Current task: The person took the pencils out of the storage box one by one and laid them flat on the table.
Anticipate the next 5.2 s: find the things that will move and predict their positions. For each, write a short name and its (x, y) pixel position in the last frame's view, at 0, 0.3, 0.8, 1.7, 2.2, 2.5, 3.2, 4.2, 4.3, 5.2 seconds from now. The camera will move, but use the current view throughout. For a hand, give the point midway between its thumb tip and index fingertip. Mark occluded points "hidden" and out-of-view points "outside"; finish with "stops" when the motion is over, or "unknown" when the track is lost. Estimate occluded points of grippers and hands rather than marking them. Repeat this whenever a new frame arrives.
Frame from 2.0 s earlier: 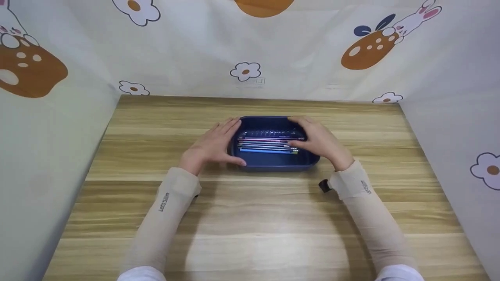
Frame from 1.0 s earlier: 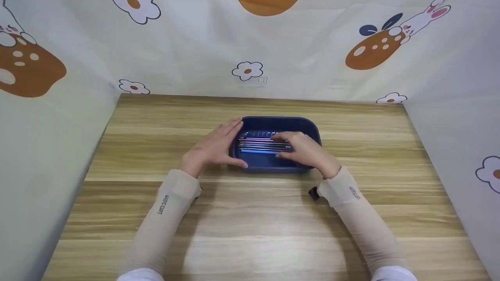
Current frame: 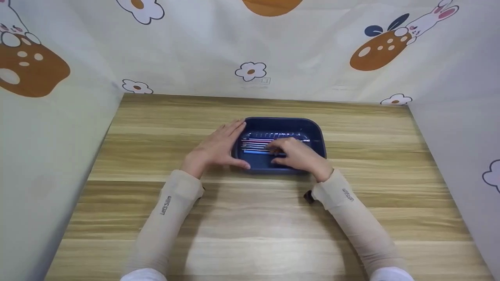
light blue pencil: (272, 153) (272, 153) (274, 157) (273, 154) (279, 149) (285, 148) (300, 150) (322, 149) (326, 149) (347, 144)
right hand: (265, 157) (265, 156) (271, 157) (270, 156) (277, 151) (282, 151) (297, 152) (317, 153) (320, 153) (341, 146)

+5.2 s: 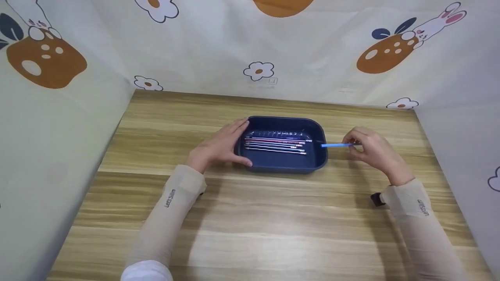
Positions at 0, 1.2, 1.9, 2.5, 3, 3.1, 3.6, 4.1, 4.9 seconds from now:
light blue pencil: (352, 144) (362, 144) (360, 148) stops
right hand: (345, 147) (358, 147) (355, 150) (354, 148) (352, 147) (351, 147) (347, 145) (339, 146) (324, 152)

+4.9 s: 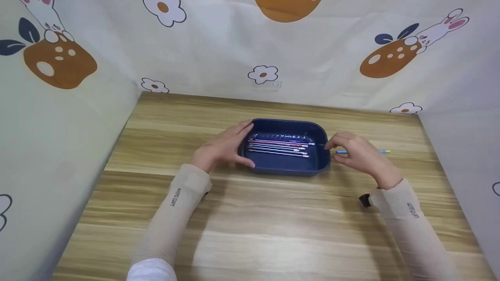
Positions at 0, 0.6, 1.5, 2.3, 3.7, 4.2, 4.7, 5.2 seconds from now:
black pencil: (278, 153) (278, 153) (278, 153) (278, 153) (280, 154) (285, 150) (300, 151) (334, 155)
right hand: (327, 155) (313, 155) (296, 156) (283, 157) (285, 155) (290, 151) (306, 151) (338, 157)

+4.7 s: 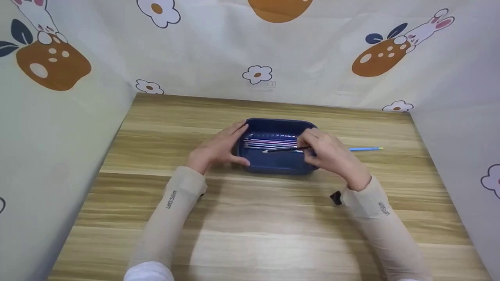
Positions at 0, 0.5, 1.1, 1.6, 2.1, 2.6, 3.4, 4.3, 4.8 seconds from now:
black pencil: (295, 149) (328, 153) (359, 153) (367, 155) (364, 157) stops
right hand: (301, 149) (332, 154) (361, 157) (368, 159) (367, 160) (367, 162) (365, 158) (354, 151) (338, 144)

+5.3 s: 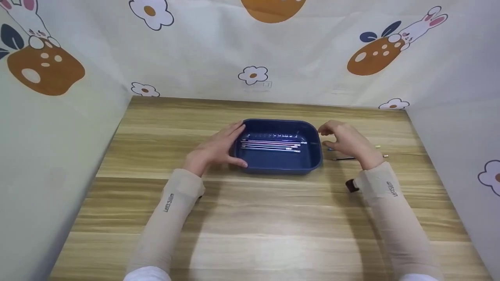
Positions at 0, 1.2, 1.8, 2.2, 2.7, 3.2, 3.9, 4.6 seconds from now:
right hand: (319, 139) (291, 144) (280, 148) (273, 151) (269, 152) (268, 152) (269, 151) (272, 155)

